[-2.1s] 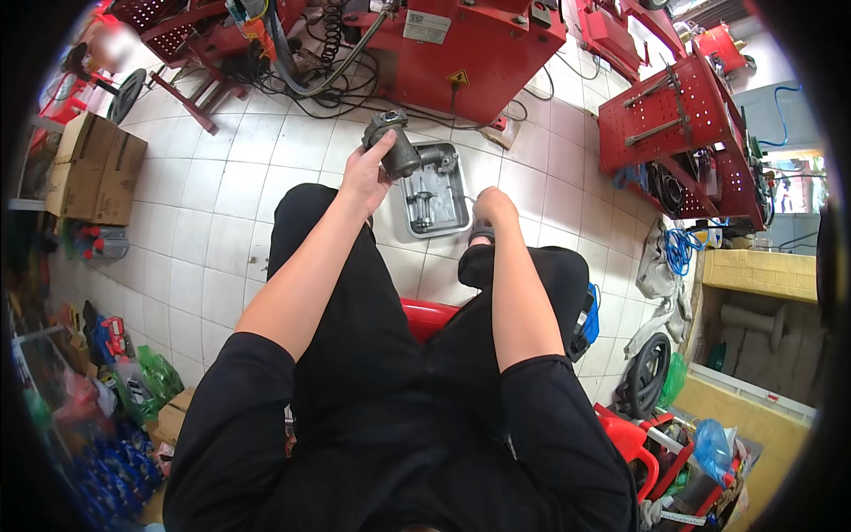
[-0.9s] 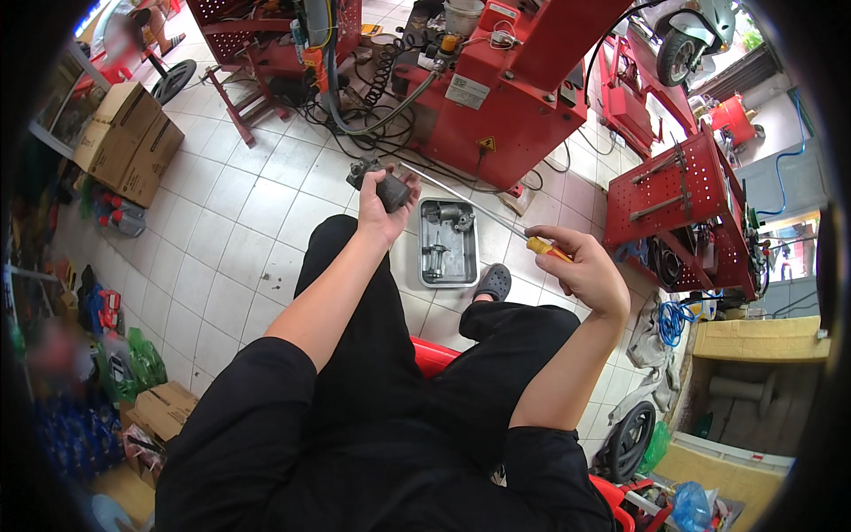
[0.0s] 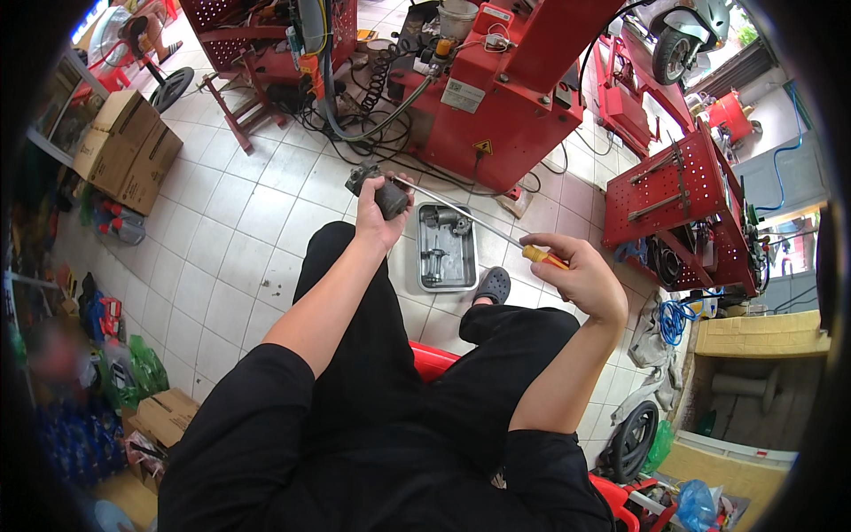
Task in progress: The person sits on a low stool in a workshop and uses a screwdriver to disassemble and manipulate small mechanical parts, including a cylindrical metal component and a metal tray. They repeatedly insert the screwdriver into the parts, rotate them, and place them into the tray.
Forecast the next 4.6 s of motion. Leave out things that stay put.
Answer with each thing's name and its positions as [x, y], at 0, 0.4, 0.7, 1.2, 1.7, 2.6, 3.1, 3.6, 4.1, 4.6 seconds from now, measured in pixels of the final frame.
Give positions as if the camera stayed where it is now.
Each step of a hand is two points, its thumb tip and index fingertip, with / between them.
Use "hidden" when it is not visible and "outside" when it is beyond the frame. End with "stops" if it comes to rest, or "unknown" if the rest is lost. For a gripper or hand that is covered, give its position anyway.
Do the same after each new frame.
long screwdriver with yellow and red handle: [487, 227] [489, 229] [488, 233] [479, 238] [478, 235] [476, 234] [504, 212] [475, 234] [469, 231] [467, 233]
left hand: [381, 177]/[390, 175] [387, 178]/[394, 175] [396, 181]/[399, 172] [388, 180]/[388, 171] [385, 179]/[383, 172] [388, 179]/[386, 173] [339, 184]/[385, 175] [348, 185]/[388, 176] stops
right hand: [537, 268]/[527, 246] [541, 271]/[534, 248] [538, 270]/[532, 251] [514, 267]/[516, 257] [510, 264]/[512, 253] [507, 262]/[508, 252] [555, 267]/[555, 256] [519, 268]/[520, 254] [511, 264]/[511, 249] [507, 268]/[509, 252]

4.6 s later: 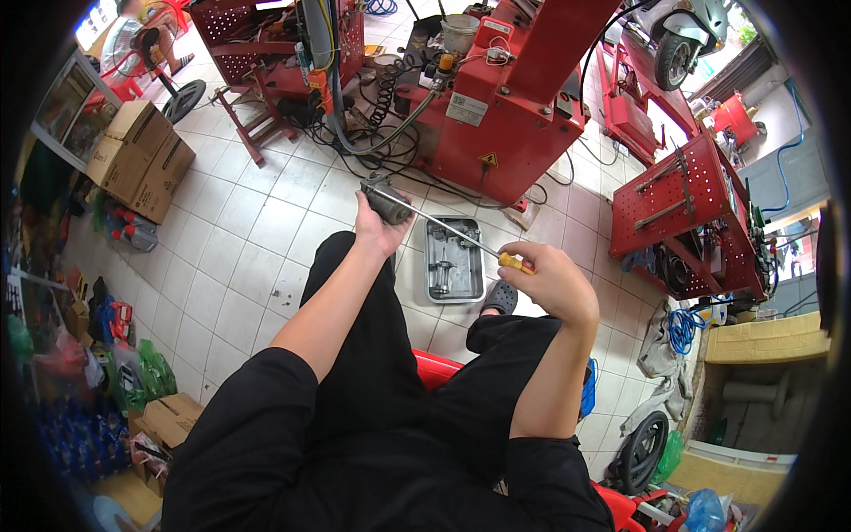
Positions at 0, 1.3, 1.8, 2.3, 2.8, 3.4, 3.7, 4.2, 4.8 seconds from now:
long screwdriver with yellow and red handle: [467, 239] [458, 242] [457, 244] [455, 245] [457, 247] [456, 248] stops
right hand: [505, 273]/[508, 258] [465, 254]/[474, 254] [458, 254]/[468, 254] [453, 252]/[463, 252] [451, 246]/[460, 249] [448, 245]/[459, 244] [446, 239]/[455, 243] [443, 241]/[453, 243] [438, 241]/[448, 244]

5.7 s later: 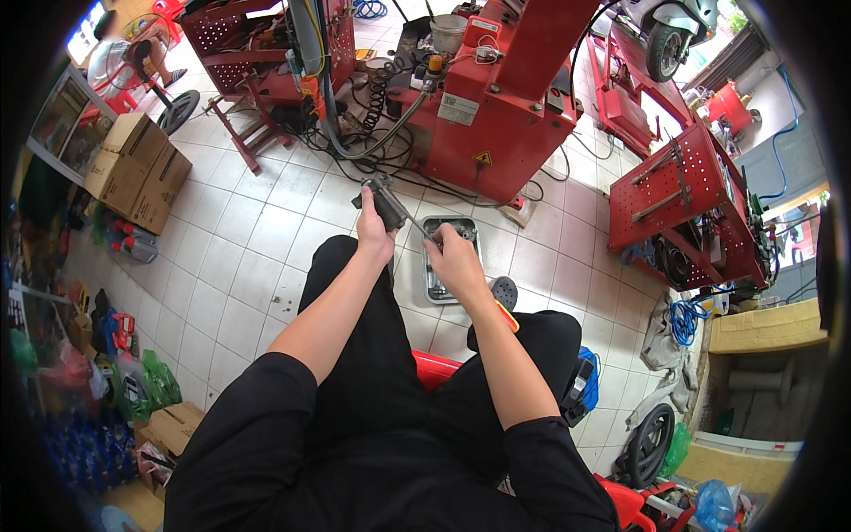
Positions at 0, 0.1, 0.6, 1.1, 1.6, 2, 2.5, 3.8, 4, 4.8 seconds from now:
cylindrical metal starter motor body: [384, 203] [385, 204] [388, 202] [389, 204] [382, 206] [367, 203] [363, 201] [366, 201] stops
long screwdriver with yellow and red handle: [445, 255] [446, 256] [443, 258] [439, 261] [431, 263] [439, 265] [433, 247] [410, 239] [409, 239] [399, 252]
left hand: [364, 188]/[384, 194] [365, 188]/[385, 194] [369, 187]/[388, 192] [371, 186]/[389, 193] [397, 191]/[392, 198] [375, 186]/[374, 193] [336, 186]/[361, 190] [338, 193]/[374, 192] unknown
right hand: [430, 239]/[437, 241] [428, 238]/[437, 239] [425, 239]/[425, 252] [422, 234]/[427, 250] [411, 251]/[420, 247] [455, 297]/[463, 273] [469, 286]/[467, 249] [445, 291]/[445, 265] [444, 290]/[444, 264] [424, 307]/[425, 281]

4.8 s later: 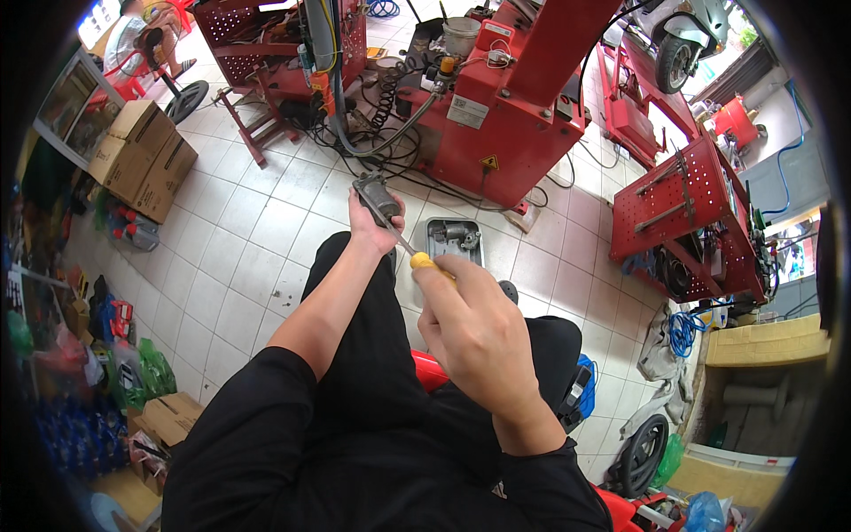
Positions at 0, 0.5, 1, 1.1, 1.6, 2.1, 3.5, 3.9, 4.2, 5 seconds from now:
cylindrical metal starter motor body: [378, 198] [377, 198] [376, 199] [379, 199] [378, 200] [372, 200] [453, 247] [464, 270] [455, 274] [461, 282]
long screwdriver with yellow and red handle: [408, 249] [417, 259] [412, 258] [413, 259] [418, 259] [457, 270] [534, 236] [540, 236] [549, 230] [546, 225]
left hand: [351, 188]/[383, 190] [349, 187]/[385, 192] [349, 187]/[384, 192] [351, 186]/[385, 192] [351, 188]/[383, 192] [344, 191]/[379, 190] [441, 265]/[443, 230] [452, 289]/[443, 266] [455, 287]/[442, 283] [468, 294]/[448, 294]
right hand: [430, 305]/[433, 279] [433, 308]/[451, 289] [428, 306]/[443, 283] [428, 306]/[444, 285] [429, 299]/[447, 288] [472, 303]/[485, 280] [538, 236]/[548, 235] [549, 219]/[557, 222] [556, 207]/[560, 218] [554, 225]/[564, 234]

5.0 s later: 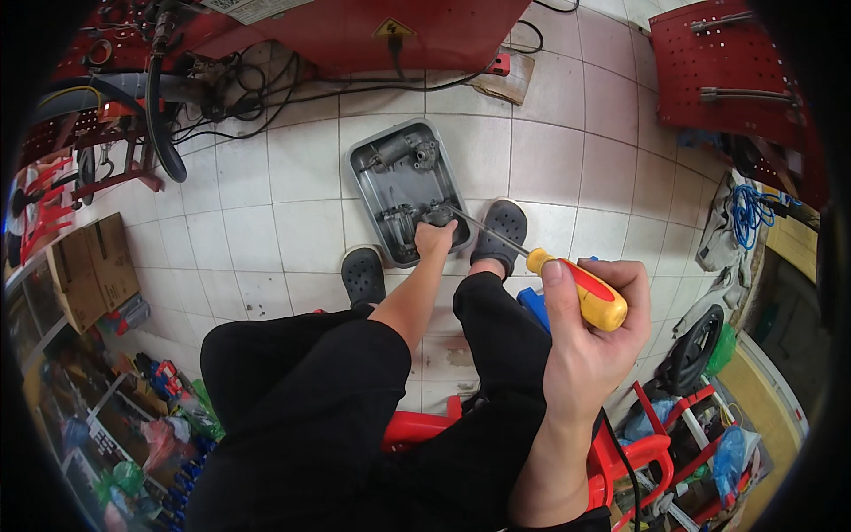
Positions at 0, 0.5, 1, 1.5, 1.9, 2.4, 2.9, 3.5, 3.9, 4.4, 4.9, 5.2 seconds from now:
long screwdriver with yellow and red handle: [528, 255] [535, 262] [542, 263] [494, 286] [477, 286] [469, 269] [454, 279] [462, 262] [405, 219] stops
metal motor end cap with brush holder: [424, 157] [424, 157] [404, 146] [319, 187] [231, 301] [270, 240] [265, 265] [266, 233] [245, 222] [236, 221] stops
left hand: [455, 224]/[429, 228] [428, 180]/[418, 145] [416, 156]/[405, 135] [267, 158]/[357, 133] [201, 274]/[248, 233] [237, 222]/[291, 184] [222, 234]/[281, 211] [224, 207]/[273, 185] [204, 207]/[255, 180] [197, 206]/[243, 180] stops
right hand: [549, 266]/[581, 275] [543, 278]/[579, 285] [539, 263]/[571, 273] [487, 268]/[524, 263] [480, 263]/[514, 256] [474, 251]/[506, 244] [460, 264]/[495, 256] [457, 252]/[489, 237] [428, 226]/[438, 210] stops

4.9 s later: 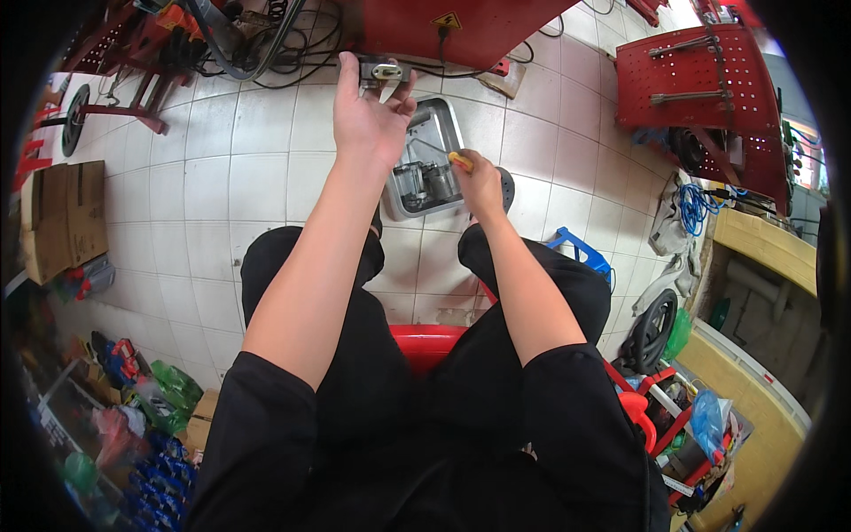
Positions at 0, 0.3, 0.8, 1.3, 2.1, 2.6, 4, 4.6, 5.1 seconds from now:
long screwdriver with yellow and red handle: [444, 152] [444, 151] [450, 149] [448, 147] [445, 145] [445, 146] [704, 197] [703, 157] [698, 154]
metal motor end cap with brush holder: [382, 72] [382, 70] [380, 73] [382, 73] [382, 73] [383, 74] [370, 96] [404, 102] [408, 111]
left hand: [346, 55]/[371, 59] [344, 55]/[376, 58] [345, 54]/[374, 61] [346, 56]/[374, 61] [347, 56]/[378, 62] [348, 56]/[379, 62] [335, 66]/[366, 74] [393, 70]/[419, 62] [407, 79]/[424, 65]
right hand: [457, 166]/[462, 153] [459, 163]/[465, 150] [466, 160]/[471, 149] [462, 161]/[468, 149] [458, 160]/[462, 147] [457, 161]/[462, 148] [819, 263]/[804, 246] [814, 236]/[796, 230] [812, 231]/[794, 226]

